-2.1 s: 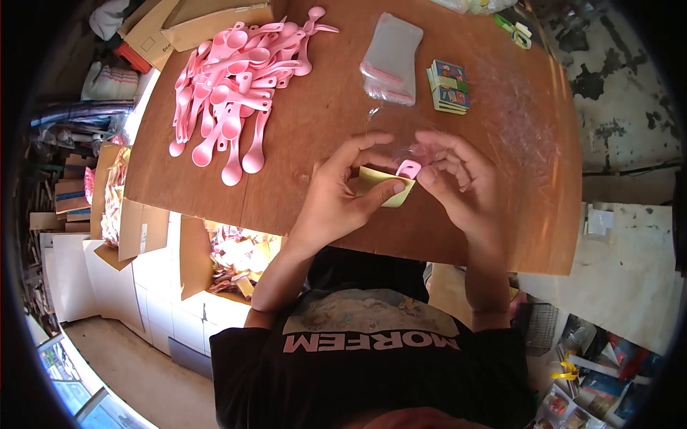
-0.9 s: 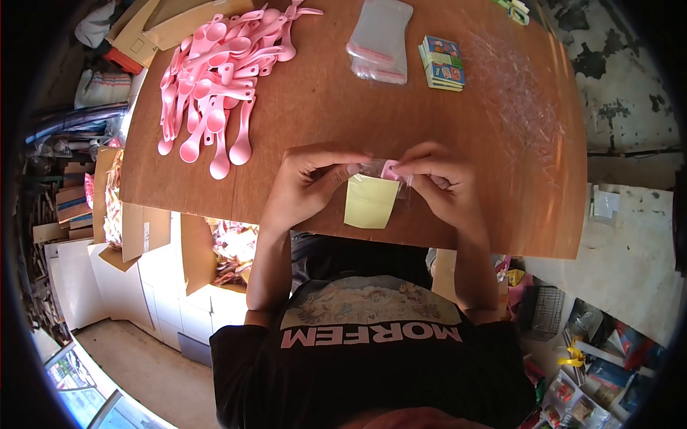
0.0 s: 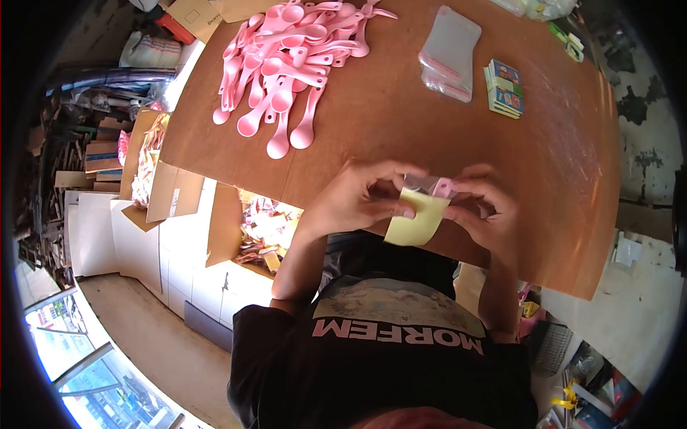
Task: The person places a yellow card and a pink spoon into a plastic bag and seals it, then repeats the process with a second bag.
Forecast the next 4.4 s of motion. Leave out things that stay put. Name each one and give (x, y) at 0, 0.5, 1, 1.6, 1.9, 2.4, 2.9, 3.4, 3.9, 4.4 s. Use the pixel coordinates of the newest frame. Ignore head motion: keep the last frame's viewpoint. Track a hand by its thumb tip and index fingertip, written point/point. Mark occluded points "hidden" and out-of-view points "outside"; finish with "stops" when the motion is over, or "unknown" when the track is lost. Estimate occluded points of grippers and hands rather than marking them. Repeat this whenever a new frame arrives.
clear plastic bag: hidden hidden (448, 42) (411, 194) (406, 182) (393, 154) (402, 177) (409, 195) (359, 173) (335, 162)
yellow card: hidden hidden hidden hidden (510, 85) (494, 119) (437, 147) (407, 206) (358, 201) (328, 204)
left hand: (409, 216)/(421, 173) (260, 237)/(258, 220) (338, 248)/(352, 232) (401, 205)/(401, 194) (385, 192)/(384, 181) (382, 152)/(377, 126) (405, 173)/(409, 146) (420, 185)/(426, 154) (381, 177)/(366, 129) (345, 174)/(336, 137)
right hand: (444, 212)/(451, 186) (466, 156)/(464, 144) (451, 69)/(452, 67) (453, 178)/(451, 171) (518, 111)/(520, 98) (534, 134)/(538, 128) (474, 140)/(474, 131) (433, 194)/(429, 176) (388, 151)/(369, 144) (384, 15)/(388, 7)

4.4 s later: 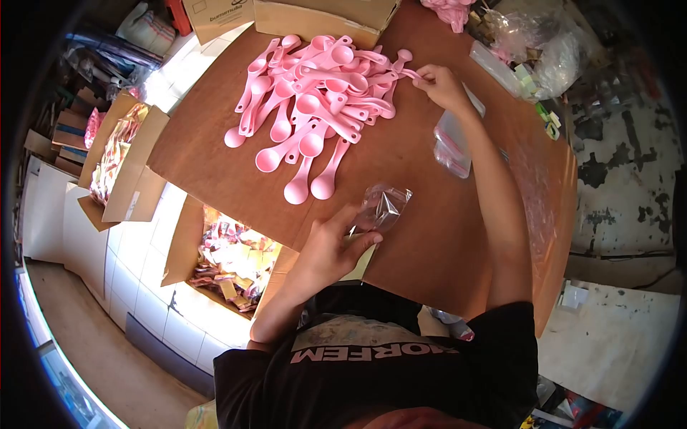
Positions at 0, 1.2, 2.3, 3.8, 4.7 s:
clear plastic bag: (370, 225) (440, 273) (473, 285) (462, 253) (463, 281)
yellow card: (359, 263) (436, 289) (445, 301) (452, 261) (458, 291)
pink plastic spoon: (408, 73) (465, 254) (462, 295) (465, 244) (472, 269)
left hand: (377, 238)/(375, 203) (455, 267)/(458, 251) (453, 281)/(466, 272) (454, 261)/(464, 218) (456, 250)/(466, 241)
right hand: (414, 81)/(418, 73) (473, 248)/(473, 240) (532, 277)/(533, 276) (490, 252)/(487, 228) (489, 266)/(487, 264)

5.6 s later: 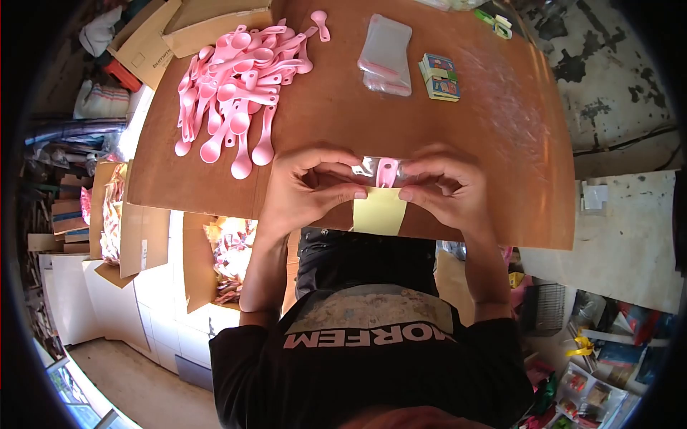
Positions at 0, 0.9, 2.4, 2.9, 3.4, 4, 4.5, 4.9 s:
clear plastic bag: (379, 197) (283, 236) hidden hidden hidden hidden hidden hidden
yellow card: (379, 211) (285, 240) hidden hidden hidden hidden hidden hidden
pink plastic spoon: (386, 177) (276, 234) hidden hidden hidden hidden hidden hidden
left hand: (360, 190)/(359, 163) (261, 244)/(260, 230) (411, 133)/(402, 115) (389, 101)/(386, 86) (367, 91)/(367, 69) (360, 102)/(371, 83) (372, 88)/(373, 80) (369, 86)/(376, 74)
right hand: (402, 195)/(404, 170) (386, 189)/(382, 158) (353, 26)/(368, 13) (363, 34)/(372, 21) (382, 77)/(387, 66) (388, 77)/(389, 73) (392, 72)/(395, 72) (388, 79)/(389, 75)

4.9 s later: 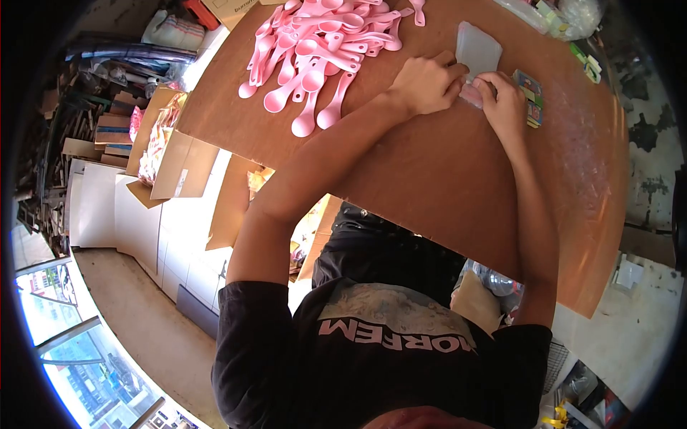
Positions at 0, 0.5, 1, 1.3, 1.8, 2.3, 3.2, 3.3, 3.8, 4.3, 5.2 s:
clear plastic bag: (476, 66) (476, 69) (479, 70) (478, 67) (476, 68) (475, 74) (503, 112) (508, 119) (458, 173) (418, 96) (420, 101)
yellow card: hidden hidden (531, 88) (529, 97) (542, 101) (538, 100) (504, 118) (508, 126) (452, 176) (417, 102) (417, 104)
pink plastic spoon: (418, 10) (418, 10) (418, 10) (418, 10) (418, 10) (418, 10) (418, 10) (418, 10) (418, 10) (418, 9) (531, 95)
left hand: (457, 83)/(466, 74) (460, 71)/(466, 62) (467, 76)/(467, 71) (468, 73)/(469, 66) (465, 76)/(470, 56) (463, 73)/(471, 57) (516, 123)/(526, 106) (520, 126)/(531, 112) (508, 146)/(525, 113) (433, 87)/(430, 60) (444, 90)/(445, 64)
right hand: (477, 83)/(479, 79) (479, 77)/(483, 74) (518, 98)/(520, 92) (537, 130)/(543, 115) (565, 121)/(571, 117) (558, 115)/(562, 111) (521, 124)/(524, 115) (525, 129)/(526, 116) (502, 135)/(494, 123) (417, 11)/outside (559, 96)/(552, 86)

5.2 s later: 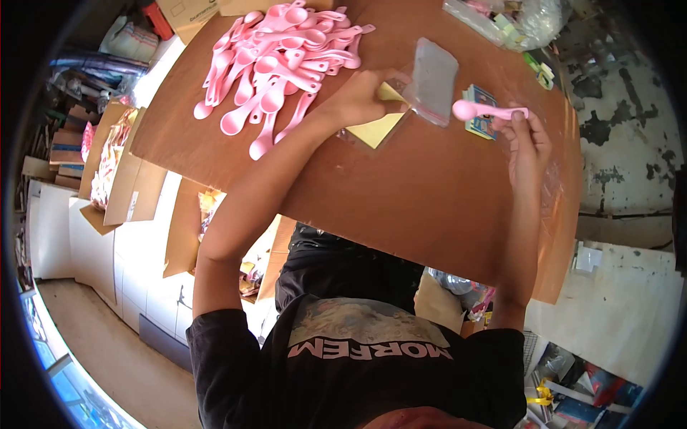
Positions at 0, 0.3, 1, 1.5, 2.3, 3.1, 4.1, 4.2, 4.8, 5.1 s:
clear plastic bag: (379, 120) (414, 155) (435, 151) (449, 153) (457, 164) (459, 147) (458, 144) (455, 147) (441, 150) (434, 148)
yellow card: (377, 123) (407, 158) (425, 157) (432, 164) (432, 178) (448, 158) (452, 151) (451, 153) (438, 159) (430, 154)
pink plastic spoon: (488, 110) (498, 132) (478, 126) (466, 149) (467, 171) (479, 140) (478, 136) (475, 140) (464, 140) (457, 135)
left hand: (405, 109)/(406, 83) (439, 163)/(455, 136) (467, 124)/(465, 123) (468, 125)/(470, 125) (469, 151)/(494, 136) (466, 112)/(465, 117) (465, 127)/(462, 119) (456, 114)/(457, 111) (441, 112)/(446, 108) (432, 116)/(441, 112)
right hand: (518, 112)/(511, 102) (527, 134)/(522, 123) (490, 117)/(500, 113) (491, 132)/(494, 121) (511, 138)/(511, 136) (496, 142)/(491, 121) (493, 128)/(485, 120) (489, 131)/(481, 124) (476, 138)/(472, 130) (470, 142)/(465, 136)

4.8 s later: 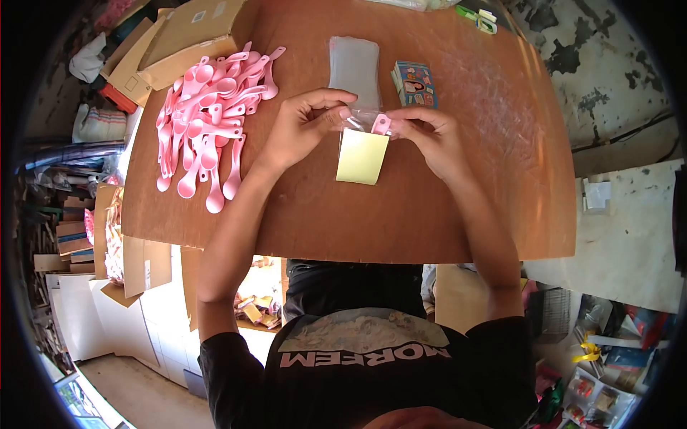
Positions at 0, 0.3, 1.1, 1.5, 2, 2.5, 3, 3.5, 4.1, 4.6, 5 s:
clear plastic bag: (363, 147) (357, 147) (355, 148) (357, 143) (286, 280) hidden hidden hidden hidden hidden hidden
yellow card: (362, 157) (355, 154) (353, 155) (355, 153) (281, 288) hidden hidden hidden hidden hidden hidden
pink plastic spoon: (380, 128) (373, 125) (372, 126) (374, 120) (299, 266) hidden hidden hidden hidden hidden hidden
clear plastic bag: hidden hidden hidden hidden hidden (348, 77) (349, 77) (346, 75) (358, 76) (336, 80) (305, 125)
left hand: (345, 110)/(352, 103) (342, 116)/(351, 108) (342, 116)/(347, 110) (350, 128)/(349, 94) (275, 280)/(279, 252) (284, 317)/(294, 289) (301, 122)/(326, 104) (328, 112)/(336, 90) (346, 100)/(352, 85) (329, 88)/(333, 74) (298, 127)/(295, 105)
right hand: (397, 119)/(390, 112) (396, 124)/(386, 122) (386, 135)/(382, 126) (381, 134)/(386, 121) (344, 189)/(336, 139) (360, 95)/(361, 92) (365, 93)/(360, 93) (357, 101)/(356, 101) (366, 95)/(367, 95) (424, 101)/(421, 87) (433, 102)/(432, 91)

